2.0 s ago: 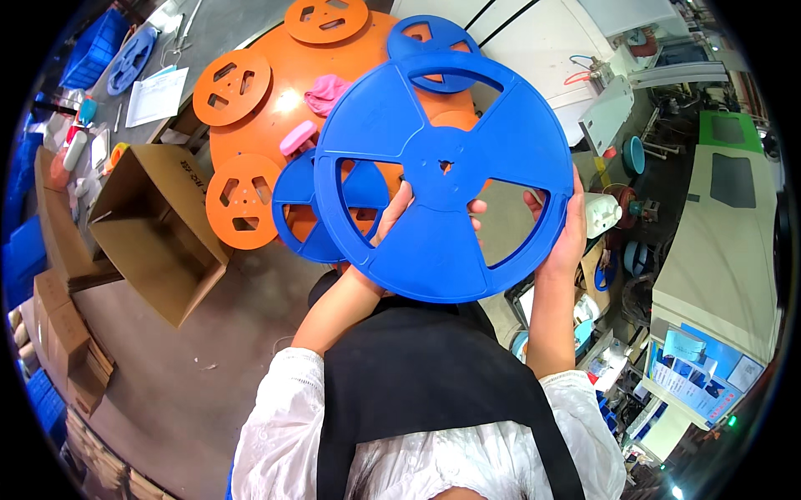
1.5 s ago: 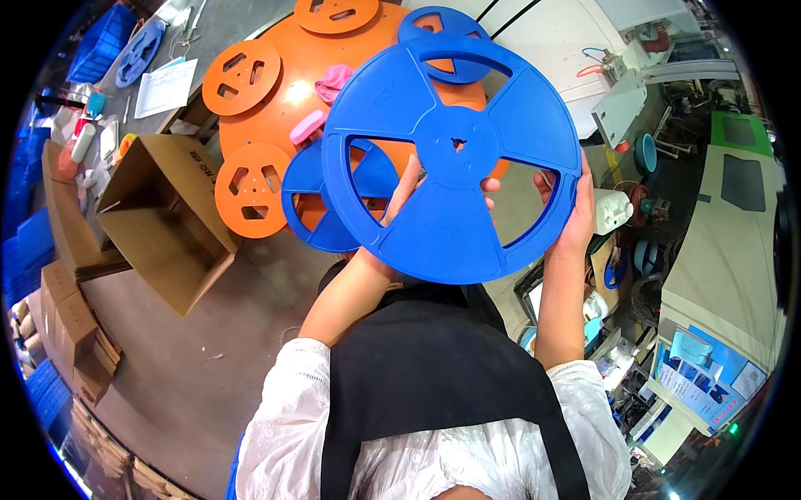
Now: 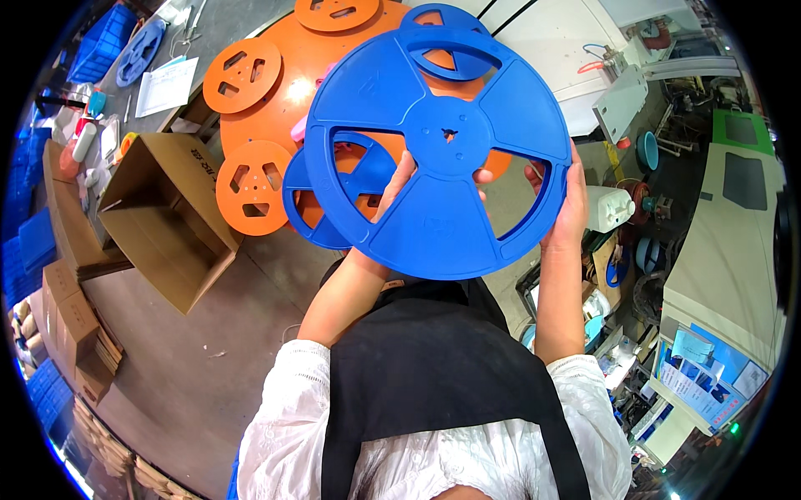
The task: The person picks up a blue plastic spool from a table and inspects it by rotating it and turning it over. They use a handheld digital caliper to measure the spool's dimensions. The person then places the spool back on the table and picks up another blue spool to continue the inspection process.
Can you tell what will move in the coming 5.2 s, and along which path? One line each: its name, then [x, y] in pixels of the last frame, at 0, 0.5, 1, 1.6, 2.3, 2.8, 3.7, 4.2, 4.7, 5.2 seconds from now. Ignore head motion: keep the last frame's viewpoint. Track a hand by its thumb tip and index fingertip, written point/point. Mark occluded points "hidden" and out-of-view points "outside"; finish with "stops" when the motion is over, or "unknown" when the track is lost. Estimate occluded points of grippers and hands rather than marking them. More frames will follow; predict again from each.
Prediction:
blue plastic spool: [446, 140] [422, 124] [412, 124] [410, 138] [361, 203] [340, 216] [421, 254] stops
blue plastic spool: [444, 31] [444, 31] [444, 31] [444, 31] [444, 31] [444, 31] [392, 120] [560, 246] [645, 347] [653, 387]
left hand: [404, 147]/[469, 146] [379, 143]/[449, 130] [374, 143]/[442, 127] [366, 161]/[430, 147] [293, 248]/[317, 235] [318, 255]/[293, 254] [288, 164]/[316, 151] [363, 178]/[390, 155] [502, 226]/[517, 213] [577, 285]/[586, 267]
right hand: [581, 161]/[564, 136] [431, 266]/[483, 179] [438, 217]/[467, 168] [465, 208]/[474, 177] [428, 191]/[429, 178] [425, 120]/[434, 100] [466, 226]/[447, 221] [547, 308]/[538, 303] [578, 366]/[581, 364] [595, 392]/[603, 392]

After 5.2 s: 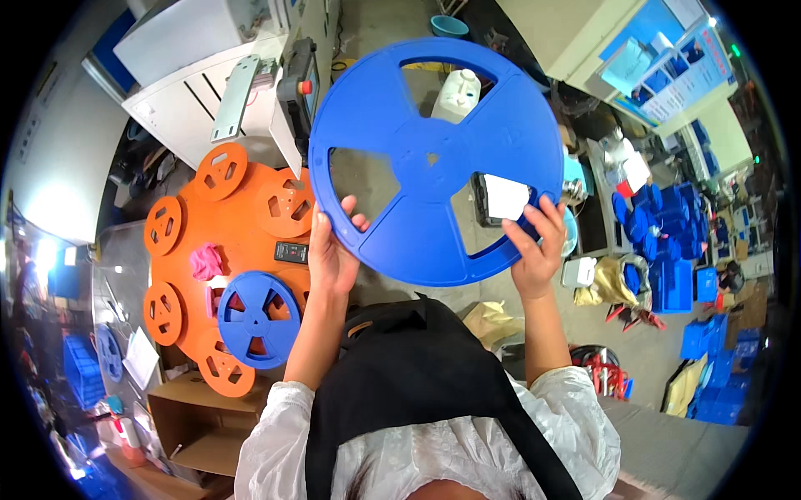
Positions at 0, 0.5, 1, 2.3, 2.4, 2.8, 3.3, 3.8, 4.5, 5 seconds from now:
blue plastic spool: [433, 160] [457, 154] [456, 158] [473, 185] [471, 179] [447, 171] [440, 169] [423, 170] [401, 177] [376, 194]
left hand: [316, 215]/[327, 192] [328, 190]/[342, 169] [309, 181]/[332, 153] [335, 177]/[348, 151] [334, 174]/[348, 149] [320, 176]/[337, 157] [304, 182]/[322, 158] [301, 190]/[320, 172] [267, 211]/[297, 194] [256, 179]/[279, 175]
right hand: [509, 229]/[503, 222] [518, 230]/[517, 221] [509, 236]/[509, 225] [560, 228]/[541, 220] [557, 225]/[539, 216] [539, 213]/[524, 204] [541, 209]/[521, 201] [521, 201]/[506, 194] [507, 194]/[484, 185] [521, 112]/[484, 111]

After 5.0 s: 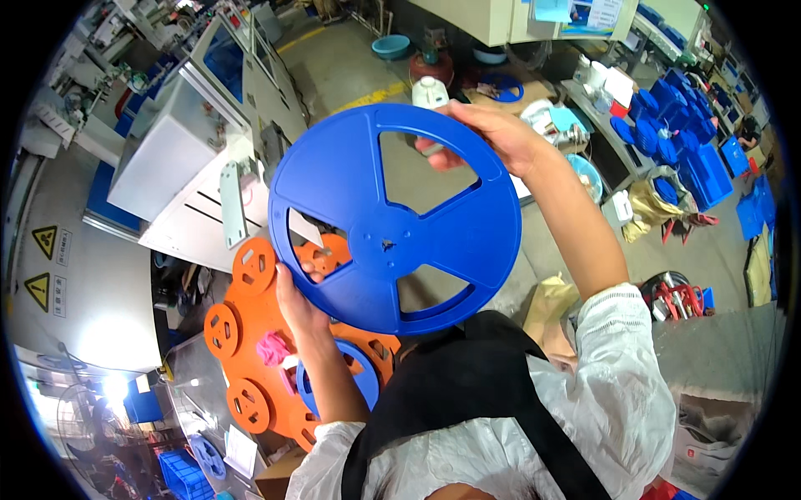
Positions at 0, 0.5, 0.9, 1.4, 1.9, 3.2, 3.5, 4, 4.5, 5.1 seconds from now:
blue plastic spool: [389, 232] [369, 191] [386, 190] [392, 192] [415, 191] [423, 187] [419, 189] [400, 198] [375, 305] [323, 378]
left hand: [275, 266]/[293, 255] [276, 272]/[289, 256] [295, 265]/[311, 251] [299, 270]/[316, 254] [307, 272]/[324, 248] [326, 255]/[338, 244] [325, 256]/[336, 244] [326, 261]/[333, 250] [350, 378]/[362, 362] [412, 442]/[414, 434]
right hand: [455, 107]/[427, 123] [525, 172]/[489, 154] [526, 174]/[501, 157] [526, 178]/[506, 158] [540, 178]/[519, 171] [546, 180]/[522, 178] [544, 183]/[521, 179] [537, 183]/[512, 169] [429, 257]/[417, 274] [370, 407]/[335, 404]

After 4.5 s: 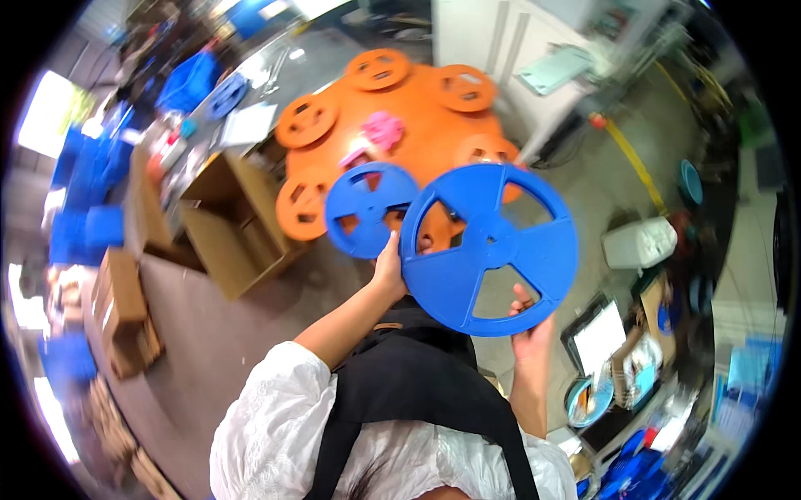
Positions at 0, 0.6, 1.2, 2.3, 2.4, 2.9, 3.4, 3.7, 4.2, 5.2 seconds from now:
blue plastic spool: [370, 210] [370, 210] [370, 210] [382, 153] [385, 151] [355, 110] [355, 149] [370, 156] [366, 153] [373, 224]
blue plastic spool: [491, 244] [381, 200] [368, 208] [316, 187] [317, 182] [294, 175] [312, 150] [333, 140] [312, 165] [354, 156]
blue plastic spool: hidden hidden hidden [379, 147] [381, 146] [342, 85] [350, 122] [359, 154] [357, 134] [327, 236]
left hand: [397, 233]/[418, 241] [331, 306]/[338, 304] [302, 339]/[308, 339] [349, 228]/[342, 191] [334, 217]/[332, 182] [254, 154]/[274, 153] [303, 147]/[311, 138] [330, 146]/[336, 116] [296, 152]/[312, 162] [296, 232]/[318, 191]
right hand: [552, 291]/[532, 282] [363, 258]/[356, 221] [353, 259]/[343, 225] [373, 187]/[368, 185] [373, 184]/[369, 183] [342, 151]/[353, 145] [319, 167]/[358, 156] [322, 203]/[341, 194] [329, 170]/[361, 166] [403, 146]/[390, 152]

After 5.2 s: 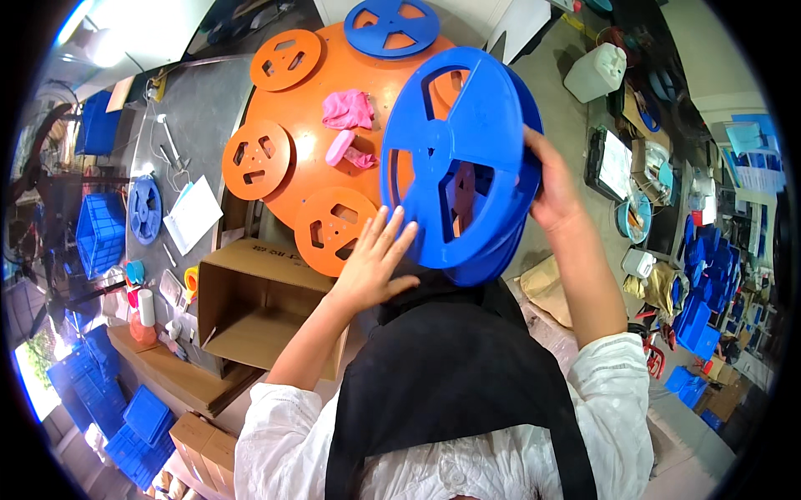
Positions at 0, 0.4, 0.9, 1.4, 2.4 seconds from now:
blue plastic spool: [503, 212] [512, 226] [470, 170] [493, 155] [465, 188]
blue plastic spool: [444, 156] [448, 165] [457, 169] [448, 205] [443, 187]
blue plastic spool: [494, 260] [497, 272] [481, 170] [504, 143] [484, 183]
left hand: [414, 277]/[413, 219] [425, 279]/[426, 229] [448, 215]/[442, 183] [387, 195]/[407, 206] [464, 242]/[451, 212]
right hand: [525, 122]/[506, 133] [548, 96]/[504, 111] [462, 221]/[494, 174] [510, 203]/[501, 167] [479, 176]/[493, 144]

